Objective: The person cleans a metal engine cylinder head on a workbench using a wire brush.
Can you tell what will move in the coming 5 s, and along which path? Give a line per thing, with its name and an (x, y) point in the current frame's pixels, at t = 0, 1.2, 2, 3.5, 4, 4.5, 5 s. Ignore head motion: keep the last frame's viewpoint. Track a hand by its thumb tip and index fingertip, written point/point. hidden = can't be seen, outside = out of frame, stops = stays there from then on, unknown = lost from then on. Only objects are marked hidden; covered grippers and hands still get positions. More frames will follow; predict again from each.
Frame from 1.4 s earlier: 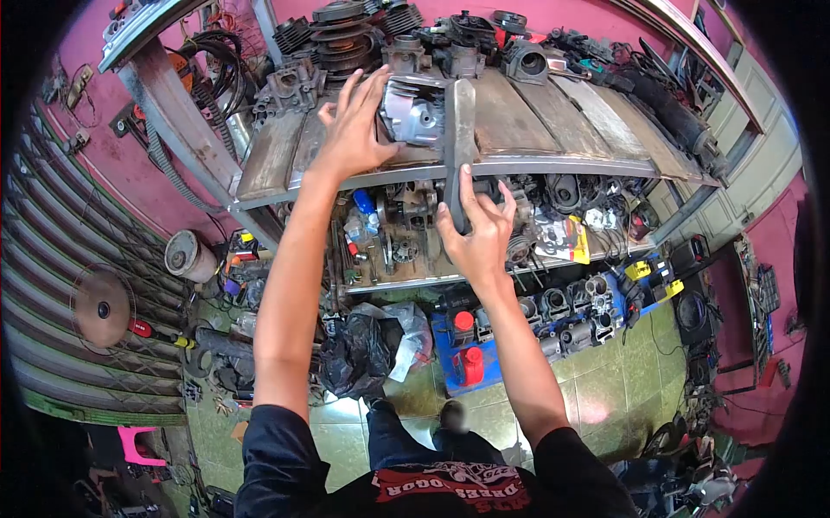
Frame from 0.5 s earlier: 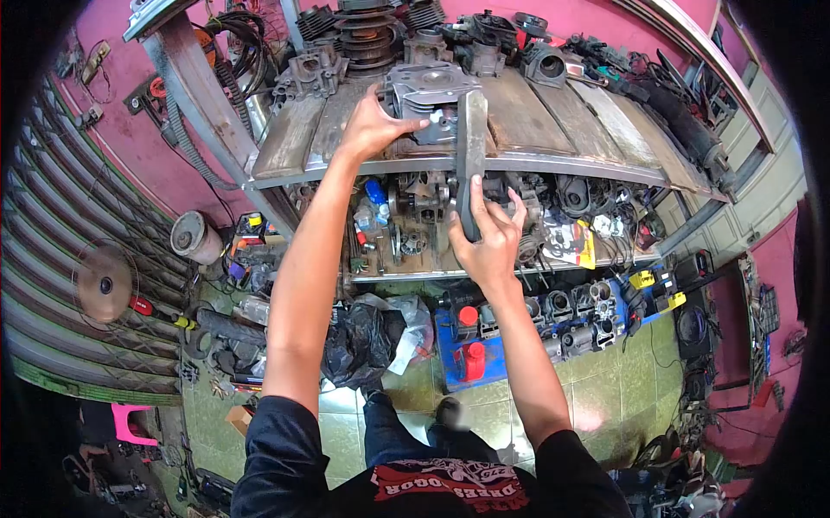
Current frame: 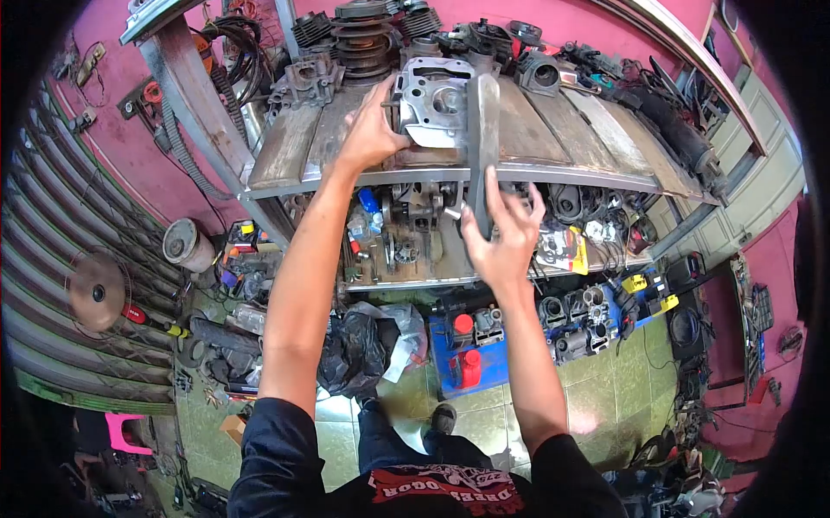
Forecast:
silver metal cylinder head: (436, 101) (432, 111) (448, 125) (445, 114) (438, 112) stops
wire brush: (484, 149) (421, 136) (394, 168) (389, 165) (436, 200) (423, 173) (435, 176)
left hand: (414, 141)/(392, 75) (418, 141)/(386, 84) (420, 156)/(402, 96) (415, 147)/(396, 93) (414, 143)/(390, 83) stops
right hand: (468, 212)/(490, 165) (416, 199)/(422, 149) (399, 228)/(399, 186) (398, 226)/(398, 184) (435, 256)/(440, 218) (423, 233)/(427, 194) (431, 236)/(437, 197)

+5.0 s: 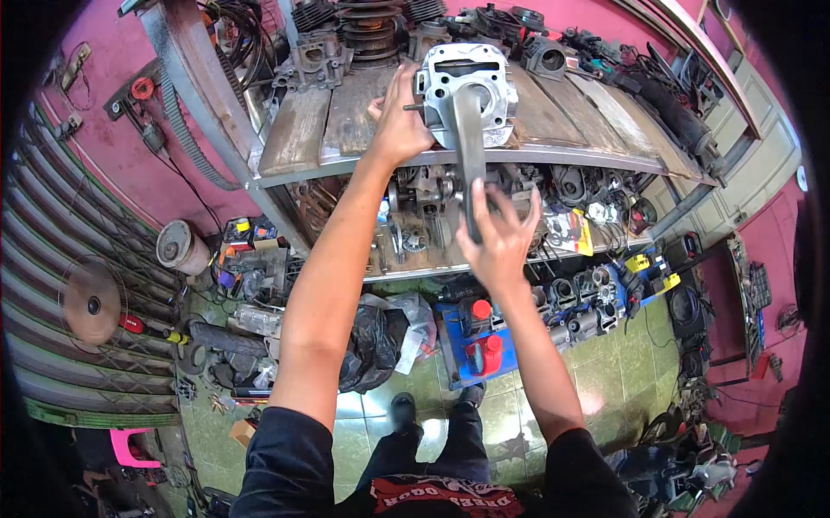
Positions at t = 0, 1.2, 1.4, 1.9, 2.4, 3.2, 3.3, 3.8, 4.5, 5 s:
wire brush: (469, 155) (497, 194) (489, 185) (487, 181) (501, 181) (495, 192) (512, 185) (491, 198) (452, 162) (481, 127)
left hand: (431, 121)/(416, 64) (442, 122)/(419, 66) (438, 122)/(430, 65) (440, 122)/(427, 66) (442, 120)/(417, 64) (439, 121)/(417, 65) (438, 121)/(418, 65) (441, 121)/(417, 65) (443, 124)/(422, 65) (442, 114)/(434, 62)
right hand: (464, 218)/(475, 177) (513, 252)/(507, 218) (512, 241)/(503, 207) (520, 234)/(508, 201) (530, 233)/(519, 199) (506, 244)/(509, 207) (509, 241)/(520, 204) (493, 249)/(504, 215) (460, 221)/(464, 180) (473, 189)/(488, 146)

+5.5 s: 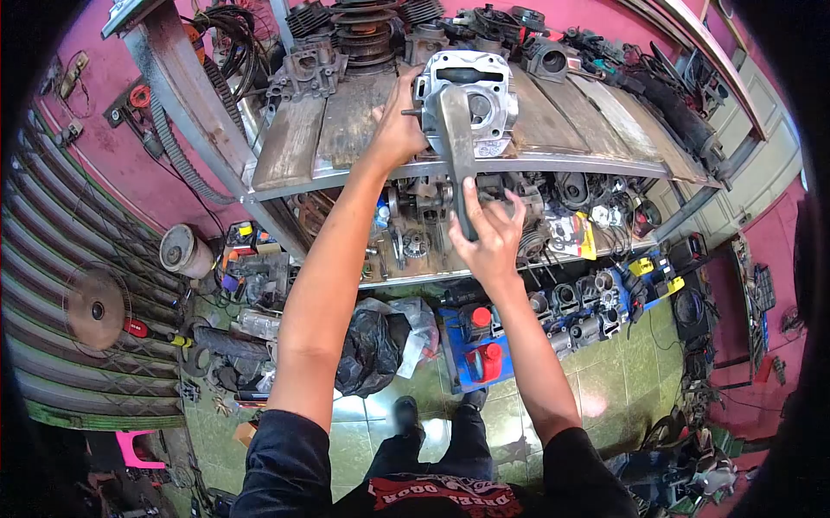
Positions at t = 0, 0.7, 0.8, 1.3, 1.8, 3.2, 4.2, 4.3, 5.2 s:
silver metal cylinder head: (467, 101) (478, 113) stops
wire brush: (459, 155) (470, 135) (459, 156) (475, 130) (456, 158) (483, 173) (466, 154) (461, 132) (460, 178)
left hand: (446, 127)/(419, 68) (427, 130)/(437, 73) (429, 130)/(438, 72) (428, 134)/(435, 74) (436, 136)/(434, 73) (437, 132)/(434, 72) (431, 131)/(435, 72) (438, 132)/(432, 72) (441, 130)/(434, 72)
right hand: (457, 217)/(467, 176) (460, 200)/(475, 157) (460, 215)/(469, 174) (466, 197)/(479, 154) (449, 217)/(461, 177) (476, 224)/(489, 192) (457, 211)/(473, 173) (454, 194)/(471, 155) (461, 227)/(468, 196)

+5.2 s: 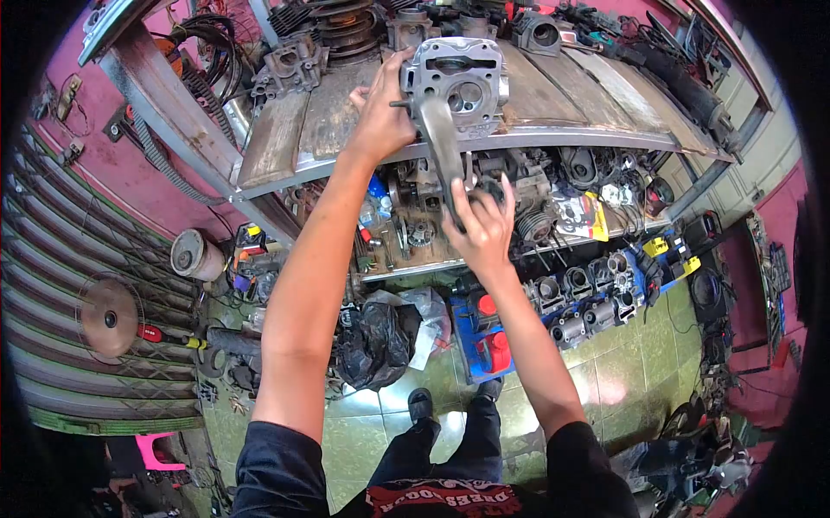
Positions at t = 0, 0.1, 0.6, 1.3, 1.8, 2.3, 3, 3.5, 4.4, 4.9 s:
wire brush: (445, 158) (451, 152) (445, 106) (444, 122) (442, 136) (451, 116) (473, 161) (449, 96) (472, 116) (452, 135)
left hand: (422, 110)/(406, 51) (418, 112)/(408, 51) (402, 114)/(406, 52) (409, 111)/(409, 51) (405, 113)/(408, 51) (411, 113)/(407, 51) (402, 111)/(405, 52) stops
right hand: (451, 210)/(454, 176) (450, 207)/(455, 171) (439, 171)/(450, 124) (447, 183)/(456, 139) (442, 197)/(448, 158) (448, 174)/(457, 133) (470, 212)/(478, 178) (440, 162)/(452, 117) (453, 180)/(471, 134) (441, 199)/(455, 155)

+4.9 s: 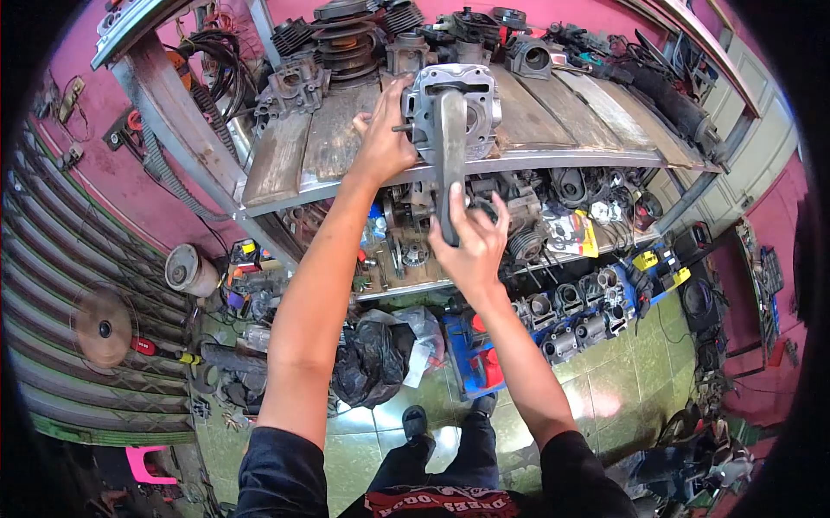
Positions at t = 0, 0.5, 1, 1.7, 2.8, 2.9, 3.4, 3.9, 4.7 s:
wire brush: (450, 161) (447, 167) (436, 173) (478, 175) (478, 189) (467, 206) (460, 149) (438, 173) (483, 154)
left hand: (404, 136)/(406, 76) (406, 138)/(407, 78) (428, 138)/(405, 77) (400, 135)/(408, 78) (401, 137)/(409, 78) (402, 134)/(408, 75) stops
right hand: (439, 221)/(452, 180) (447, 222)/(455, 187) (446, 222)/(449, 191) (454, 221)/(478, 192) (448, 231)/(478, 203) (445, 249)/(468, 219) (443, 203)/(463, 165) (440, 226)/(447, 186) (468, 202)/(487, 165)

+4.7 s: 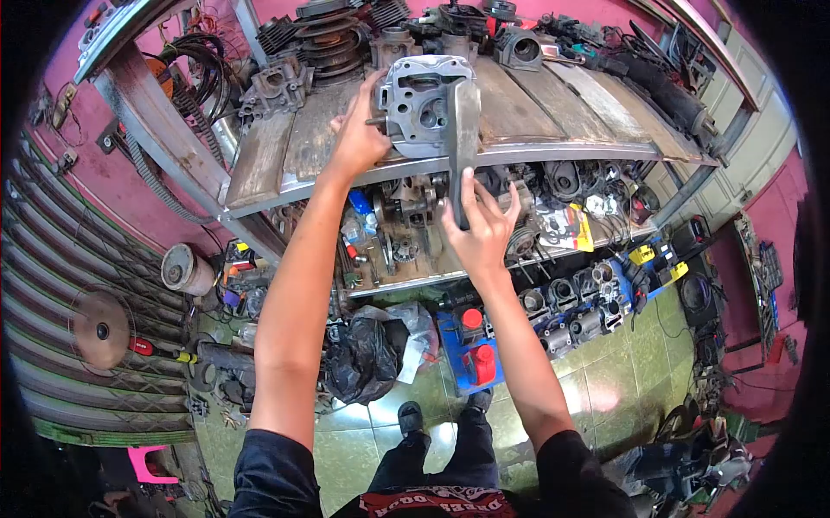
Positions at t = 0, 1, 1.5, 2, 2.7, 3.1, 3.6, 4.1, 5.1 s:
silver metal cylinder head: (427, 105) (428, 103) (429, 103) (429, 104) (434, 104) (432, 104) (437, 82) (446, 71) (441, 107)
wire brush: (463, 149) (446, 146) (457, 166) (480, 174) (501, 111) (507, 125) (537, 109) (505, 93) (485, 137)
left hand: (387, 129)/(384, 71) (405, 125)/(371, 89) (406, 124)/(382, 89) (404, 126)/(380, 91) (435, 86)/(420, 60) (428, 71)/(420, 51) (435, 53)/(429, 44) (442, 101)/(449, 82) (447, 150)/(403, 82)
right hand: (449, 199)/(466, 161) (444, 205)/(453, 163) (452, 220)/(464, 183) (462, 227)/(483, 189) (496, 163)/(505, 162) (505, 175)/(509, 172) (533, 160)/(539, 157) (497, 152)/(528, 113) (484, 193)/(503, 152)

